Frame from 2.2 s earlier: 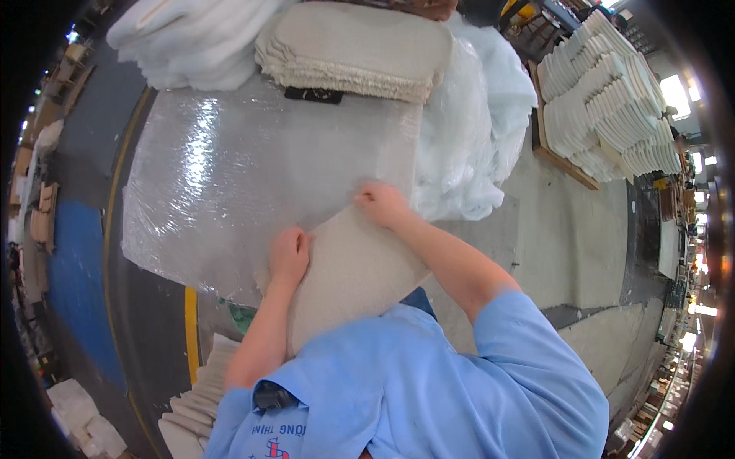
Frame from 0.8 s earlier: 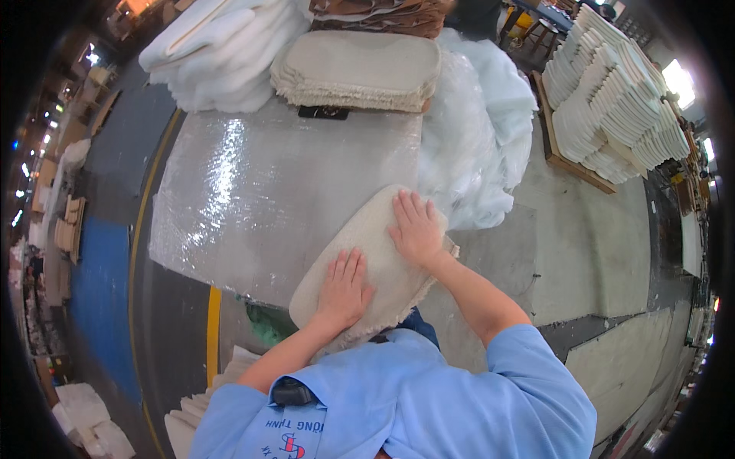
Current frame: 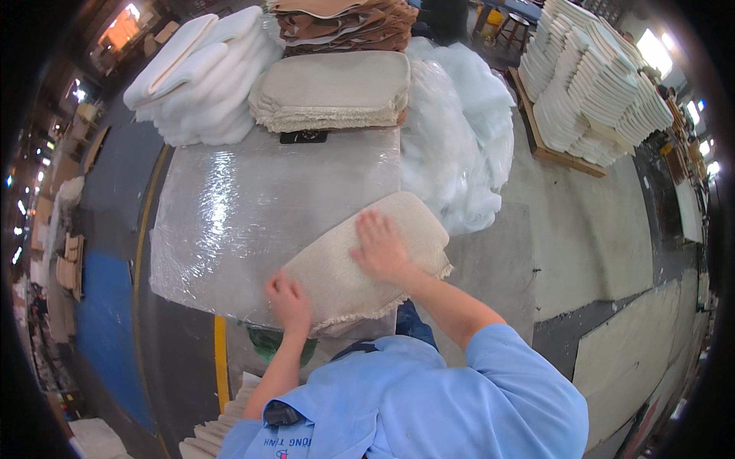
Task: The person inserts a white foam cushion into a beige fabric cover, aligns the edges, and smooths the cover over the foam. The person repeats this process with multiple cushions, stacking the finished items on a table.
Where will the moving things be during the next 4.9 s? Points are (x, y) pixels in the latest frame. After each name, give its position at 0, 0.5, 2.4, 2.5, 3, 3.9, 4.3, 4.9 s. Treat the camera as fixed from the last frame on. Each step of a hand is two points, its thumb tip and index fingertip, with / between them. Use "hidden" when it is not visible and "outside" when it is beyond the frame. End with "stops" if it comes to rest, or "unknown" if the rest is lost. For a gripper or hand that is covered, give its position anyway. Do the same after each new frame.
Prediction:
beige fabric-covered cushion: (361, 264) (373, 262) (376, 264) stops
left hand: (300, 280)/(285, 268) (392, 266)/(389, 235) (373, 205)/(372, 195) (383, 202)/(387, 188) (386, 199)/(393, 186) (405, 194)/(407, 189) stops
right hand: (354, 251)/(360, 219) (429, 296)/(431, 294) (374, 271)/(367, 248) (375, 274)/(366, 252) (380, 273)/(371, 252) (382, 273)/(374, 252) (395, 254)/(381, 241) (399, 253)/(384, 240)

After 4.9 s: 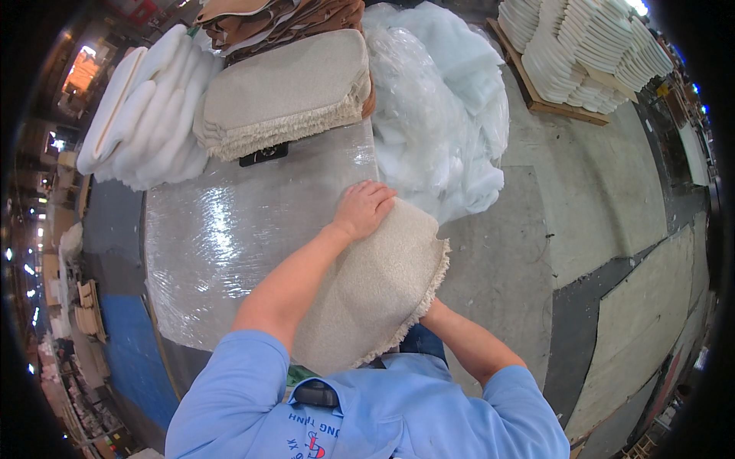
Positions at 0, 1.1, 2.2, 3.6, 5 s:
beige fabric-covered cushion: (372, 285) (368, 284) (359, 285) (360, 283) (349, 297)
left hand: (391, 201)/(393, 191) (388, 233)/(390, 204) (280, 318)/(281, 307) (271, 290)/(273, 287) (330, 336)/(320, 322)
right hand: (392, 271)/(375, 256) (480, 325)/(485, 324) (386, 262)/(391, 226) (340, 336)/(332, 298) (375, 322)/(352, 295)

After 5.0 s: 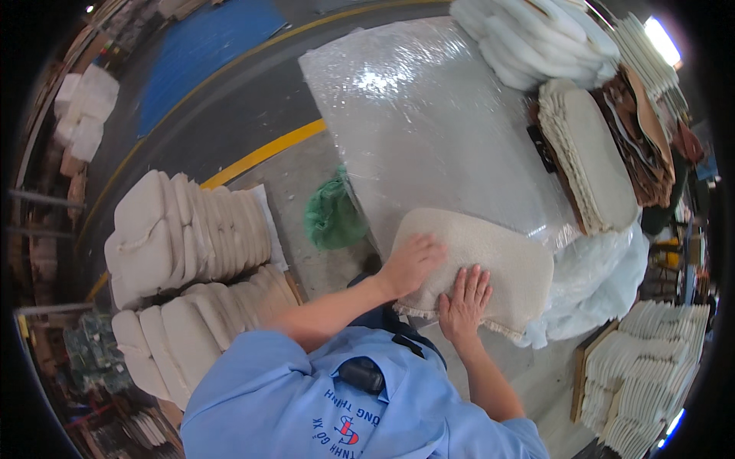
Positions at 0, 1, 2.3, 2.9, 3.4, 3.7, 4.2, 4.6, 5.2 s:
beige fabric-covered cushion: (473, 270) (469, 276) (487, 272) (490, 274) (485, 270) (477, 275) (417, 289) (298, 345) (105, 369)
left hand: (429, 263)/(442, 250) (338, 218)/(344, 217) (441, 272)/(460, 254) (413, 240)/(408, 223) (365, 233)/(392, 243) (388, 243)/(401, 242) (343, 244)/(356, 242) (231, 360)/(237, 357) (214, 394)/(221, 394)
right hand: (446, 296)/(468, 268) (439, 304)/(463, 275) (491, 298)/(507, 268) (547, 270)/(546, 265) (571, 274)/(545, 271) (570, 280)/(555, 269) (510, 236)/(497, 229) (411, 297)/(411, 270) (136, 294)/(142, 280)

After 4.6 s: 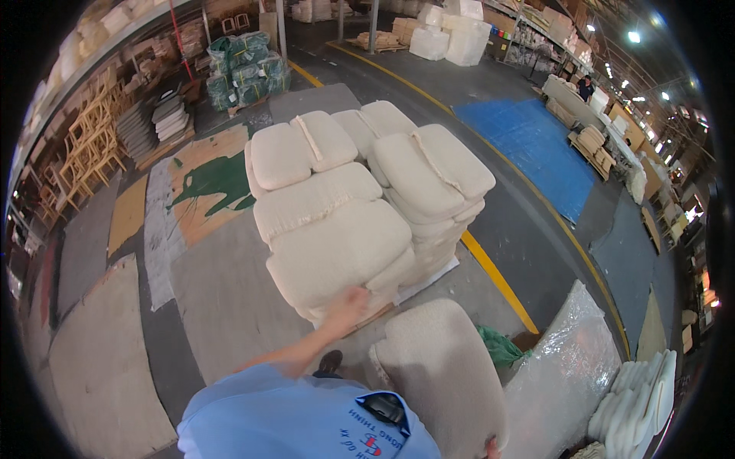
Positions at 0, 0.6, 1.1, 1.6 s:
beige fabric-covered cushion: (442, 376) (385, 152) (363, 203) (380, 216)
left hand: (364, 295)/(361, 297) (293, 260)/(285, 263) (294, 264)/(285, 265) (319, 242)/(313, 228)
right hand: (497, 433)/(493, 424) (488, 232)/(475, 221) (415, 229)/(423, 234) (402, 377)/(407, 378)

